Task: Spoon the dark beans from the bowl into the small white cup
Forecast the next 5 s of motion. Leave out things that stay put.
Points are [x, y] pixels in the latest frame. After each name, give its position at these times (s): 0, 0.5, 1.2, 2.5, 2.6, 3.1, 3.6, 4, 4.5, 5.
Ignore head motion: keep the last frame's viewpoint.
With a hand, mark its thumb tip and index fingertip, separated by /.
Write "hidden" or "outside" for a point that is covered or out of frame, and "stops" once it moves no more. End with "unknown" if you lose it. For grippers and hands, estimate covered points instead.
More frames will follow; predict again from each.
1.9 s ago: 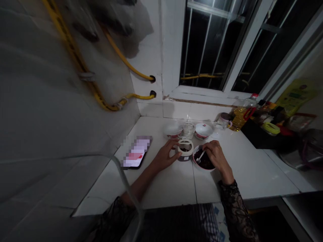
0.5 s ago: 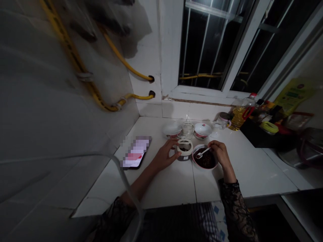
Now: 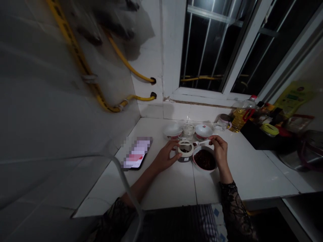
small white plastic spoon: [202, 143] [203, 147] [203, 155] [192, 147] [192, 147] [201, 153] [204, 153] [204, 153] [201, 143] [204, 147]
right hand: [212, 139]/[208, 140] [212, 143]/[206, 145] [210, 148]/[205, 151] [202, 146]/[195, 146] [202, 146]/[195, 147] [208, 148]/[202, 149] [212, 147]/[208, 149] [212, 148]/[208, 149] [210, 140]/[206, 140] [213, 143]/[207, 144]

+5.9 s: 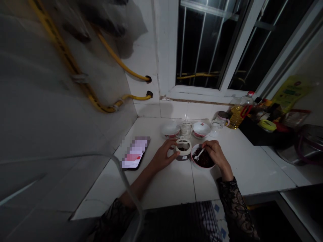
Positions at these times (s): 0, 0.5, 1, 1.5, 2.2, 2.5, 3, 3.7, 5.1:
small white plastic spoon: [200, 153] [202, 151] [202, 143] [202, 142] [200, 152] [201, 152] [203, 144] [201, 147] [201, 143]
right hand: [206, 146]/[202, 149] [208, 146]/[205, 147] [209, 139]/[206, 140] [210, 140]/[205, 140] [206, 146]/[202, 148] [208, 146]/[204, 147] [210, 140]/[207, 141] [208, 143]/[202, 144] [209, 139]/[205, 140]

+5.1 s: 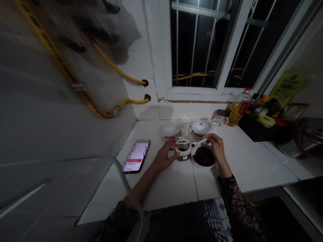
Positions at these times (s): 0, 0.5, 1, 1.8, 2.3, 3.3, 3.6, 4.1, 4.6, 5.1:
small white plastic spoon: [200, 142] [201, 143] [199, 153] [201, 151] [202, 150] [199, 147] [199, 153] [202, 151] [202, 150] [196, 140]
right hand: [208, 138]/[205, 139] [209, 139]/[203, 141] [204, 146]/[199, 149] [208, 144]/[205, 146] [209, 144]/[206, 145] [205, 143]/[200, 145] [204, 145]/[200, 149] [209, 144]/[205, 146] [210, 144]/[206, 145] [205, 136]/[200, 136]

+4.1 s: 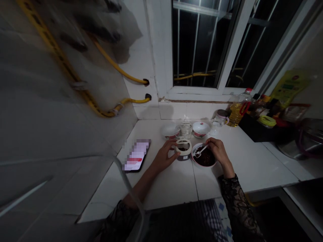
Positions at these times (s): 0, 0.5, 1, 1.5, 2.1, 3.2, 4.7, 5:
small white plastic spoon: [202, 151] [203, 150] [197, 140] [203, 143] [200, 153] [202, 150] [200, 141] [190, 144]
right hand: [209, 144]/[206, 146] [210, 144]/[207, 145] [205, 135]/[200, 136] [211, 138]/[205, 139] [205, 146]/[201, 149] [209, 144]/[205, 146] [208, 136]/[204, 137] [199, 142]/[192, 142]

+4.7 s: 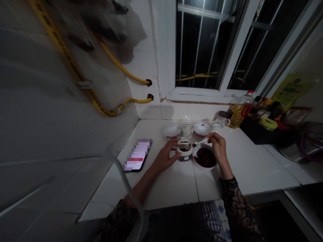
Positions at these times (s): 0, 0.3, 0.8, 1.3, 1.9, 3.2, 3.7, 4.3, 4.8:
small white plastic spoon: [201, 142] [192, 145] [201, 150] [203, 151] [203, 153] [203, 143] [201, 154] stops
right hand: [210, 138]/[205, 138] [200, 143]/[193, 143] [206, 145]/[200, 146] [209, 144]/[204, 147] [209, 145]/[204, 148] [212, 140]/[206, 140] [206, 146]/[201, 150] [208, 145]/[204, 148] [208, 146]/[204, 148]

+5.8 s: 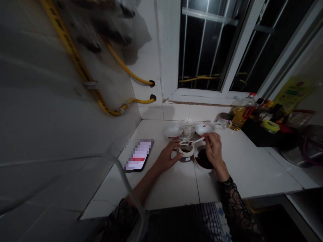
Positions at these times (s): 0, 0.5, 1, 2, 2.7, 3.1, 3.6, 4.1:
small white plastic spoon: [198, 141] [204, 149] [203, 155] [206, 148] [205, 144] [202, 155] [205, 151] [206, 150]
right hand: [206, 139]/[200, 139] [212, 143]/[207, 144] [208, 148]/[204, 151] [213, 143]/[210, 143] [214, 141]/[208, 141] [206, 149]/[201, 151] [213, 145]/[209, 147] [213, 145]/[210, 146]

